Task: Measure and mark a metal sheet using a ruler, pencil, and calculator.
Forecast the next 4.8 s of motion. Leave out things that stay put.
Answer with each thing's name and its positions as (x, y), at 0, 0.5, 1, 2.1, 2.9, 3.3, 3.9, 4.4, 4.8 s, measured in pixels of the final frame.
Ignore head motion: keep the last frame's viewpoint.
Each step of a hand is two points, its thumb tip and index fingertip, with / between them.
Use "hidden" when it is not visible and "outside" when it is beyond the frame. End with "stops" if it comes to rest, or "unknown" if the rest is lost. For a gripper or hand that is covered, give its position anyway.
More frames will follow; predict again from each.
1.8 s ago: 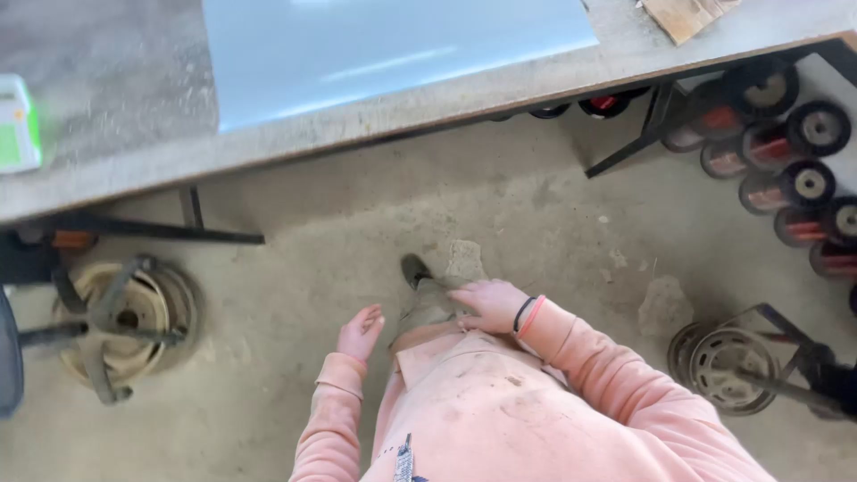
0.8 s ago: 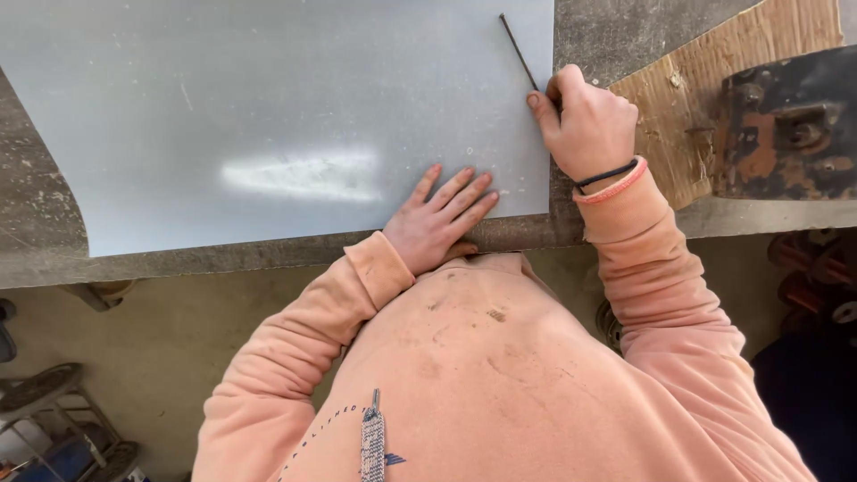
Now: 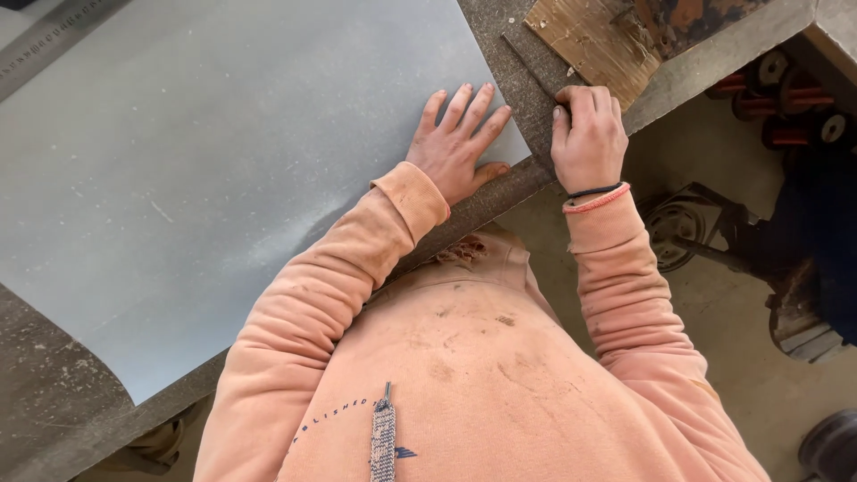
long steel nail: (536, 79) (542, 76) (515, 75) (499, 88) outside (845, 124) (797, 184) (747, 245) (230, 378)
short steel ruler: hidden hidden hidden hidden hidden hidden (801, 12) (751, 184) (225, 320)
left hand: (504, 176)/(504, 110) (498, 167)/(506, 120) (494, 155)/(488, 132) (491, 161)/(493, 132) (498, 156)/(501, 130) (504, 146)/(504, 126) (498, 146)/(499, 125) (446, 218)/(426, 179) (211, 385)/(232, 333)
right hand: (558, 110)/(563, 98) (559, 100)/(564, 94) (531, 90)/(540, 86) (507, 99)/(527, 97) (833, 73)/(827, 62) outside (724, 93)/(764, 46) (732, 205)/(733, 192) (250, 336)/(224, 357)

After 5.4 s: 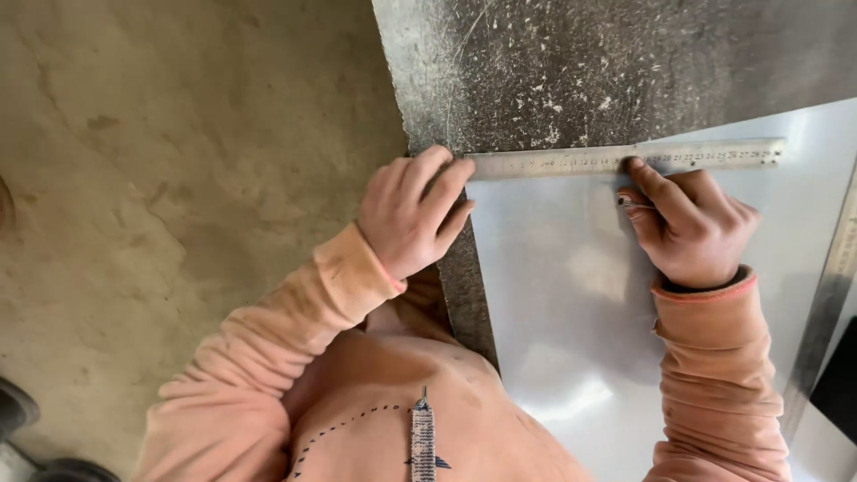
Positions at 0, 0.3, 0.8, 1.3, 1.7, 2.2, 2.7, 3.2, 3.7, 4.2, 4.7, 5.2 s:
long steel nail: (648, 206) (640, 190) (632, 192) (643, 197) (647, 198) (640, 193) (641, 186) (657, 173) (730, 170) (715, 188) (717, 183) (713, 173)
short steel ruler: (625, 159) (621, 160) (615, 161) (610, 166) (613, 167) (611, 163) (616, 162) (649, 151) (700, 144) (680, 154) (681, 152) (690, 143)
left hand: (472, 209)/(466, 173) (516, 261)/(526, 204) (498, 265)/(514, 214) (496, 268)/(512, 219) (493, 271)/(510, 221) (494, 267)/(512, 219) (499, 264)/(518, 217) (522, 276)/(542, 219) (568, 265)/(594, 206) (552, 247)/(578, 207) (554, 246)/(580, 206) (557, 250)/(587, 205)
right hand: (624, 188)/(635, 165) (627, 181)/(646, 169) (622, 173)/(627, 164) (646, 189)/(643, 178) (646, 190)/(647, 179) (631, 176)/(639, 172) (628, 164)/(635, 160) (667, 156)/(665, 154) (735, 159)/(731, 152) (709, 179)/(719, 168) (713, 175)/(720, 164) (715, 152)/(715, 147)

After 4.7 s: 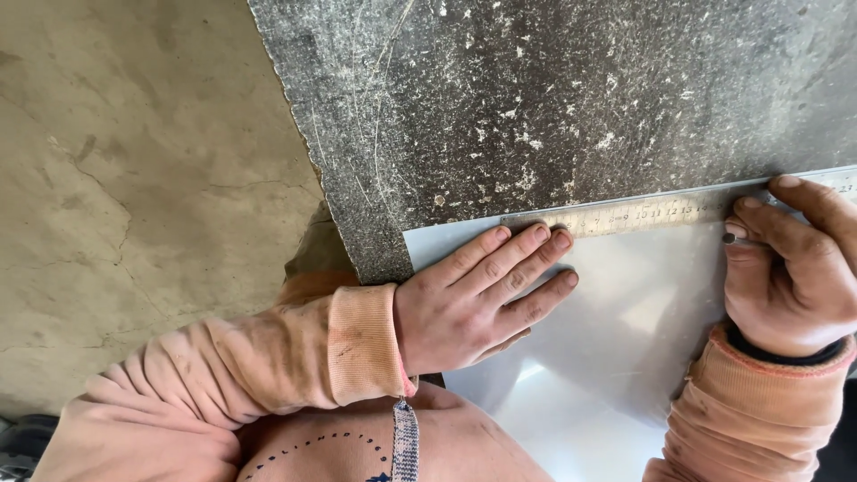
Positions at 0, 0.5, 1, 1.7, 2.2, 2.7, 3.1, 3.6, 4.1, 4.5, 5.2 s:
long steel nail: (745, 240) (747, 238) (762, 262) (793, 313) (816, 207) (798, 202) (801, 217) (783, 213) (778, 214) stops
short steel ruler: (710, 206) (727, 201) (751, 197) (746, 203) (732, 197) (634, 215) (624, 218) (615, 220) stops
left hand: (532, 317)/(571, 270) (536, 320)/(579, 272) (539, 325)/(583, 272) (548, 320)/(580, 273) (549, 318)/(584, 270) (550, 316)/(586, 272) (549, 317)/(587, 273) (549, 317)/(584, 272) (553, 315)/(586, 272) (554, 314)/(587, 270) (554, 305)/(580, 269)
right hand: (742, 229)/(752, 215) (754, 211)/(757, 204) (840, 273)/(829, 270) outside/(775, 285) (657, 196)/(695, 178) (656, 196)/(703, 183) (664, 201)/(721, 192) (655, 186)/(709, 197) (646, 196)/(695, 199) (652, 206)/(698, 202) (646, 205)/(698, 204)

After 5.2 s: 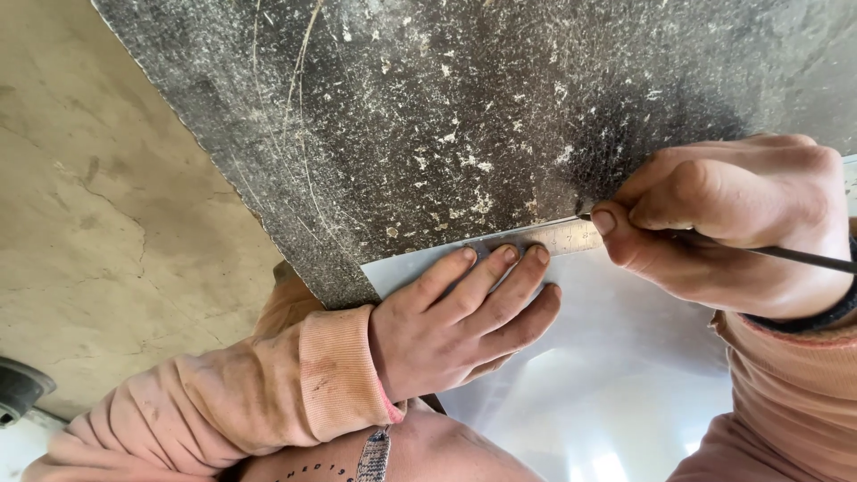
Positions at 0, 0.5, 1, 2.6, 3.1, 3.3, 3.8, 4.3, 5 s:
long steel nail: (737, 245) (739, 246) (739, 251) hidden hidden hidden outside outside outside
short steel ruler: (581, 236) (581, 236) (582, 236) outside outside outside outside outside outside
left hand: (523, 328)/(544, 292) (525, 330)/(542, 292) (528, 331)/(546, 291) outside outside outside outside outside outside

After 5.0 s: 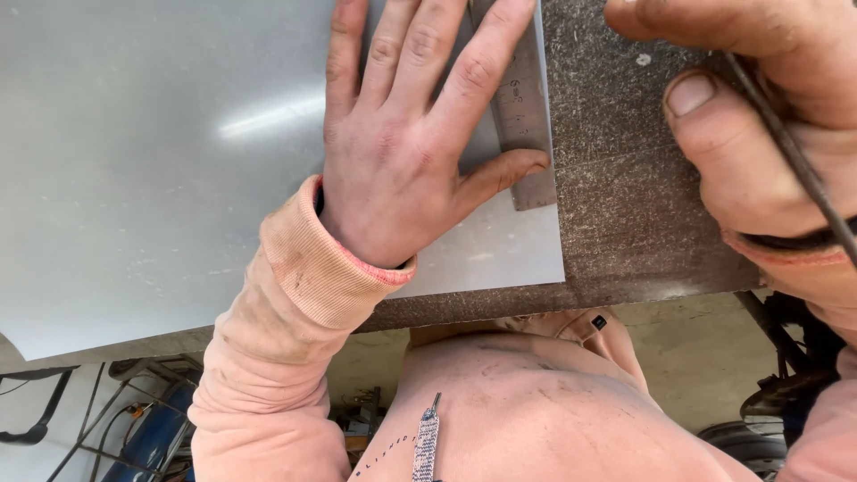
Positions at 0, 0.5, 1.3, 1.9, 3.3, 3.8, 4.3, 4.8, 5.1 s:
long steel nail: (790, 150) (780, 99) (757, 130) (754, 135) (756, 127) (758, 128) (760, 125) (776, 121) (756, 103)
short steel ruler: (516, 60) (515, 72) (515, 69) (515, 67) outside outside outside stops
left hand: (539, 155)/(523, 7) (526, 153)/(509, 7) (512, 166)/(511, 9) (531, 158)/(509, 10) (536, 152)/outside unknown
right hand: (696, 82)/(647, 14) (706, 78)/(672, 29) (681, 101)/(647, 21) (675, 95)/(627, 9) (678, 86)/(636, 7) (683, 84)/(641, 4) (684, 87)/outside (636, 130)/(634, 27) (619, 93)/(661, 55)

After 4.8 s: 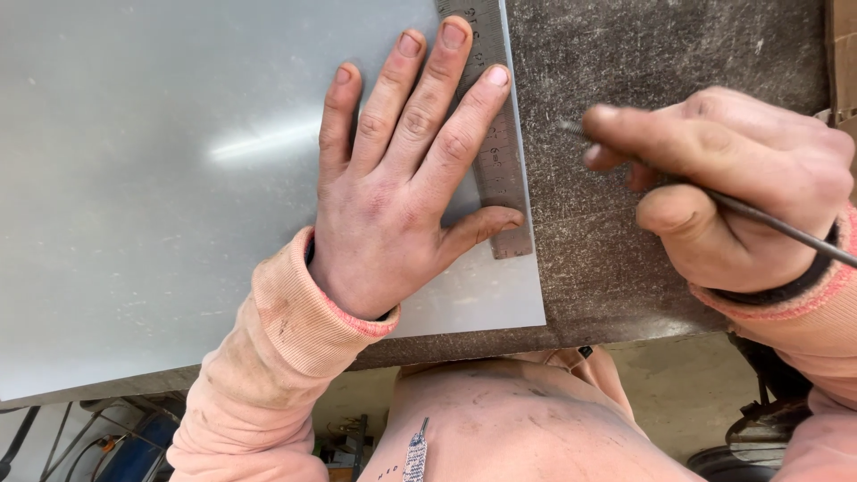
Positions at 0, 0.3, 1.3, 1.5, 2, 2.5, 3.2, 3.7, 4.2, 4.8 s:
long steel nail: (723, 198) (708, 178) (694, 200) (697, 205) (685, 201) (667, 199) (673, 206) (665, 196) (666, 201) (689, 241)
short steel ruler: (485, 47) (483, 43) (484, 19) stops
right hand: (607, 198)/(601, 111) (592, 161)/(627, 131) (550, 177)/(609, 166) (552, 178)/(606, 172) (534, 168)/(581, 165) (534, 171)/(591, 174) (538, 168)/(590, 170) (535, 163)/(590, 165) (537, 164)/(590, 167) (535, 168)/(590, 174)

